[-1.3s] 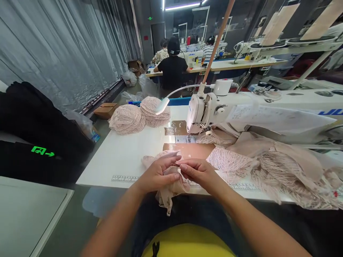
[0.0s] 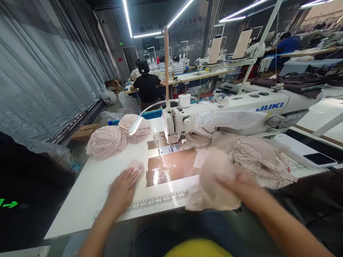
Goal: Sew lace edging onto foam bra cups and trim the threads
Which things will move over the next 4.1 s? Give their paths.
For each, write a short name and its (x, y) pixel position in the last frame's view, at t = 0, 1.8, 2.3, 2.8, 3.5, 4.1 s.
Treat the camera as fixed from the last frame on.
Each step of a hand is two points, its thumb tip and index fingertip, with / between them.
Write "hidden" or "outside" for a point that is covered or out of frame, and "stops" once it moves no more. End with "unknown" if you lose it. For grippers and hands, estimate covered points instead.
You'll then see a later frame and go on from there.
pale pink foam bra cup with mesh and lace: (134, 171) hidden (109, 170) stops
pale pink foam bra cup with mesh and lace: (215, 180) (171, 193) (176, 214) (181, 205) (161, 199) (166, 194)
right hand: (206, 185)/(201, 184) (189, 242)/(192, 239) (179, 210)/(181, 209) (183, 194)/(185, 199) (173, 200)/(173, 203) (179, 205)/(178, 210)

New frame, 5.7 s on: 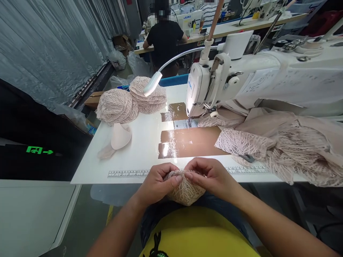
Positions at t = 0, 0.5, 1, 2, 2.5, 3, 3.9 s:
pale pink foam bra cup with mesh and lace: (185, 188) (191, 177) (148, 125) (175, 127) (175, 122) (173, 122) (158, 128)
left hand: (182, 177)/(180, 180) (188, 164)/(187, 167) (153, 116)/(152, 121) (190, 133)/(192, 132) (192, 127)/(193, 127) (191, 127)/(192, 125) (167, 135)/(160, 122)
right hand: (187, 176)/(187, 175) (189, 160)/(193, 165) (208, 130)/(208, 135) (200, 135)/(194, 137) (201, 131)/(193, 131) (201, 132)/(192, 131) (197, 131)/(190, 131)

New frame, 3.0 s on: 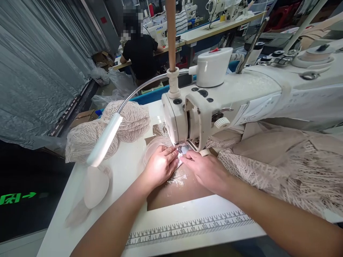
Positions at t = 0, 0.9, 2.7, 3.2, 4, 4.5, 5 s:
pale pink foam bra cup with mesh and lace: (158, 155) (143, 167) (94, 205) stops
left hand: (180, 160)/(181, 153) (151, 181)/(141, 160) (108, 221)/(102, 202) outside outside/(154, 223) outside/(163, 246) (127, 236)/(151, 229)
right hand: (194, 163)/(183, 161) (189, 164)/(181, 160) outside/(228, 237) outside outside (199, 244)/(191, 234) outside/(213, 256)

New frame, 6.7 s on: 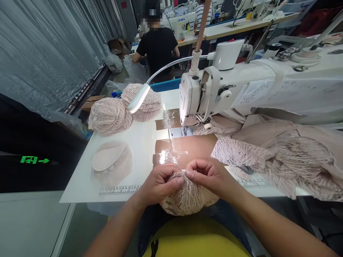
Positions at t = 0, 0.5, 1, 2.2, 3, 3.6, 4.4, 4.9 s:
pale pink foam bra cup with mesh and lace: (186, 193) (138, 141) (169, 142) (171, 137) (171, 146) (169, 156) (173, 158) (182, 159)
left hand: (184, 180)/(180, 186) (139, 130)/(139, 136) (186, 148)/(183, 151) (183, 136)/(187, 133) (177, 152)/(181, 143) (168, 139)/(165, 139) (175, 148)/(177, 145) (182, 148)/(183, 142)
right hand: (185, 173)/(190, 179) (206, 145)/(204, 149) (194, 145)/(188, 148) (197, 143)/(187, 139) (192, 145)/(185, 144) (187, 155)/(183, 155) (187, 157)/(194, 163) (191, 146)/(188, 146)

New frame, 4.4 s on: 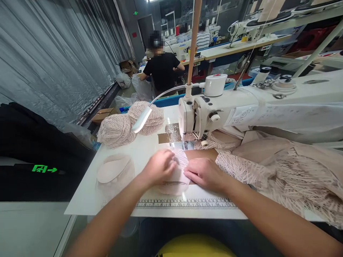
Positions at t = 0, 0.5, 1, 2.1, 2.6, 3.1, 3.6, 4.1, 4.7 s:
pale pink foam bra cup with mesh and lace: (173, 173) (182, 175) (183, 176) (180, 169) (171, 163) (168, 162) stops
left hand: (175, 163)/(177, 160) (182, 163)/(183, 157) (185, 163)/(188, 154) (180, 170)/(188, 167) (181, 167)/(180, 167) (181, 165)/(179, 170) (177, 165)/(178, 169) (179, 172)/(188, 171) (180, 174)/(191, 171)
right hand: (186, 172)/(194, 178) (191, 161)/(189, 161) (192, 160)/(187, 156) (196, 157)/(189, 156) (196, 157)/(189, 158) (195, 161)/(190, 164) (196, 175)/(187, 173) (199, 178)/(189, 173) (199, 172)/(190, 168)

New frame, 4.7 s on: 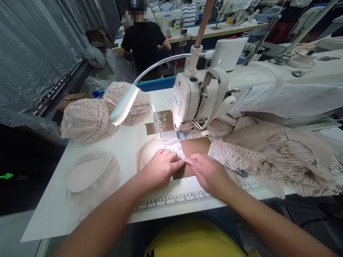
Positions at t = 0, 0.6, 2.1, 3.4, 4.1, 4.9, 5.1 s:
pale pink foam bra cup with mesh and lace: (160, 154) (161, 156) (156, 142) (164, 158) (166, 159) stops
left hand: (175, 168)/(186, 163) (173, 159)/(182, 151) (169, 146)/(179, 141) unknown
right hand: (195, 164)/(184, 160) (197, 164)/(187, 164) (189, 149)/(180, 146) (190, 144)/(182, 143) (189, 145)/(181, 144) (184, 155)/(181, 155) (185, 150)/(183, 151)

